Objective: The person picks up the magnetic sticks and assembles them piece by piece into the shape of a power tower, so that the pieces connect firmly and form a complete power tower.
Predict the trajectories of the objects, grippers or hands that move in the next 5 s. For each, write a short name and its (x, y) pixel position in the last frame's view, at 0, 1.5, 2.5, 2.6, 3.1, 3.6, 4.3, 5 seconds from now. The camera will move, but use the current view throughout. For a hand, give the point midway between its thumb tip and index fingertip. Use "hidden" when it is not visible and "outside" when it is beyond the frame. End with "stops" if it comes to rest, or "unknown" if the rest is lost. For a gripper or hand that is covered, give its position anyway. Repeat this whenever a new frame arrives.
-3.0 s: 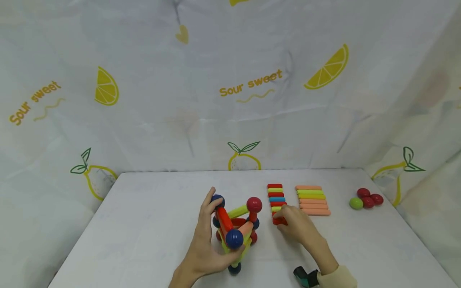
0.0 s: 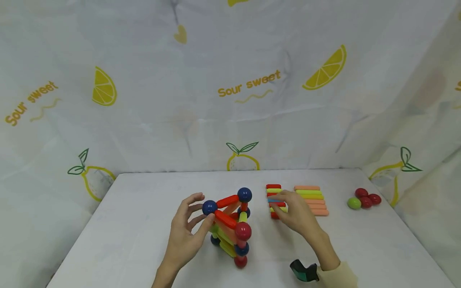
magnetic stick-and-ball tower: (231, 226) (246, 233) (243, 233) (243, 233) (247, 233) stops
short red magnetic stick: (226, 219) (233, 214) stops
short red magnetic stick: (275, 215) (258, 213) (250, 227) stops
short lime-green magnetic stick: (278, 210) (278, 210) (278, 210) (278, 210) (278, 210) (276, 212) (246, 184) (244, 185)
left hand: (215, 206) (238, 211) (238, 213) (239, 213) (240, 212) (247, 219) stops
right hand: (276, 205) (263, 216) (249, 237) (251, 233) (279, 208) (279, 217) (251, 184) (249, 186)

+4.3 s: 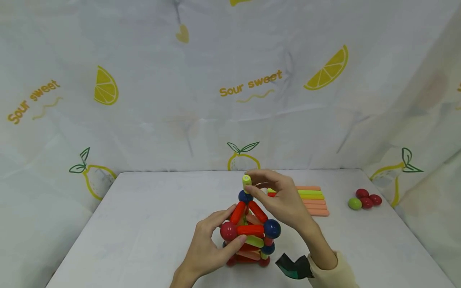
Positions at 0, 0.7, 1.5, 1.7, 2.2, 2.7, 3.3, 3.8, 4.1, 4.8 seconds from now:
short red magnetic stick: (238, 212) (238, 213) (238, 213) (238, 212) (241, 218) (242, 221) (241, 228) (244, 232) (247, 228) (247, 226)
short red magnetic stick: (251, 230) (251, 229) (251, 229) (251, 230) (256, 233) (260, 232) (262, 225) (262, 223) (260, 213) (257, 210)
short lime-green magnetic stick: (247, 183) (245, 185) (245, 186) (245, 185) (244, 189) (240, 190) (228, 202) (225, 210) (225, 214) (226, 215)
short red magnetic stick: (275, 205) (275, 205) (275, 205) (277, 205) (276, 208) (279, 190) (271, 192) (261, 191) (251, 184) (247, 182)
right hand: (252, 184) (250, 185) (280, 203) (281, 210) (278, 208) (281, 192) (274, 194) (273, 186) (274, 192) (279, 206)

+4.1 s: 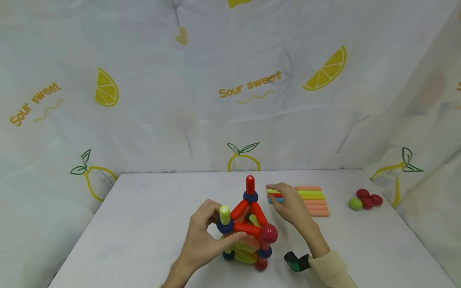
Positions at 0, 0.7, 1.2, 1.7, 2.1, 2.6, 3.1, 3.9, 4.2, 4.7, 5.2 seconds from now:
short blue magnetic stick: (277, 200) (276, 204) (271, 194) (271, 213) stops
green magnetic ball: (355, 204) (355, 204) (355, 204) (355, 204) (355, 204) (355, 204) (348, 209) (249, 165) stops
red magnetic ball: (367, 203) (367, 203) (367, 203) (367, 203) (372, 204) (375, 205) (378, 206) (365, 204) (365, 204) (365, 204) (352, 191)
right hand: (274, 192) (279, 207) (275, 192) (275, 213) (328, 182) (358, 204) (352, 208) (252, 169) (246, 170) (295, 154) (359, 188)

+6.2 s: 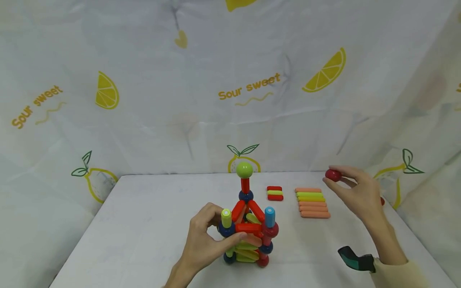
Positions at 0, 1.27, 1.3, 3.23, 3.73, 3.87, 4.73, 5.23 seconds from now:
red magnetic ball: (333, 175) (271, 205) stops
red magnetic ball: (362, 195) (362, 195) (362, 195) hidden (349, 189) (343, 176) (232, 202) (223, 206)
left hand: (243, 226) (243, 227) (243, 227) (243, 227) (241, 225) (237, 223) (236, 222) (233, 223)
right hand: (335, 177) (270, 210) (270, 210) unknown

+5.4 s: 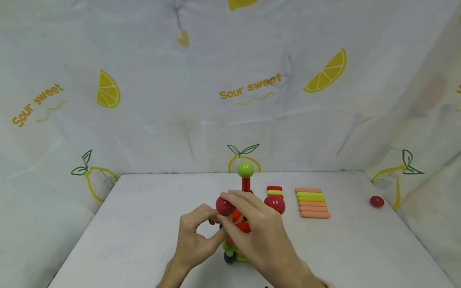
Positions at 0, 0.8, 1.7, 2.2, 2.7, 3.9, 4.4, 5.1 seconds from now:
long peach magnetic stick: (316, 214) (316, 214) (308, 215) (310, 216) (310, 205) (245, 184) (245, 203) (249, 215)
right hand: (225, 210) (306, 180) (313, 219) (314, 219) (310, 206) (248, 188) (246, 206) (248, 219)

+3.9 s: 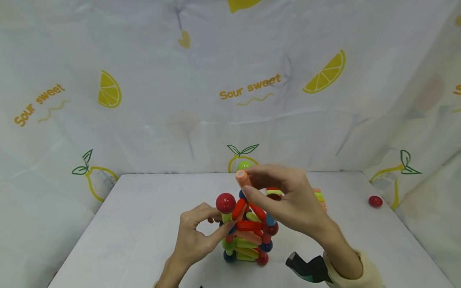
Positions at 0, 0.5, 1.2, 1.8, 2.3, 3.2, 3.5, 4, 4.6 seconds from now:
magnetic stick-and-ball tower: (248, 224) (248, 225) (246, 226) (247, 226) (238, 222) (232, 218) (238, 220) (251, 226) (250, 225)
short red magnetic stick: (249, 226) (249, 226) (242, 226) (248, 227) (232, 223) (224, 218) hidden hidden hidden
short red magnetic stick: (257, 210) hidden hidden hidden hidden hidden (249, 216) (254, 230) (251, 230)
short lime-green magnetic stick: (227, 217) (227, 217) (226, 217) (227, 218) (215, 207) (210, 196) (216, 192) (229, 191) (246, 189)
short red magnetic stick: hidden (246, 182) (246, 184) (246, 183) (246, 183) (248, 183) (257, 190) (278, 214) (276, 218)
short blue magnetic stick: (270, 221) hidden hidden hidden (255, 224) (241, 223) (237, 226) (233, 229) (230, 227)
green magnetic ball: (244, 166) (246, 169) (245, 169) (245, 168) (246, 168) (248, 167) (258, 173) (283, 199) (280, 205)
red magnetic ball: (274, 199) (272, 203) (268, 209) (273, 206) (256, 209) (240, 207) (235, 210) (231, 213) (227, 211)
red magnetic ball: (225, 202) (225, 203) (224, 203) (226, 202) (213, 191) (208, 182) (216, 177) (242, 176) (244, 175)
long peach magnetic stick: (245, 182) (245, 201) (248, 213) (247, 214) (235, 211) (224, 206) (224, 198) (240, 197) (239, 200)
long peach magnetic stick: (309, 207) (309, 207) (309, 207) (309, 207) (306, 208) (304, 208) (306, 211) (304, 197) (268, 175)
left hand: (236, 220) (236, 220) (236, 220) (239, 222) (223, 217) (234, 213) (236, 211) (246, 228) (241, 225)
right hand: (248, 187) (246, 204) (248, 218) (248, 213) (285, 183) (310, 209) (309, 213) (302, 201) (269, 178)

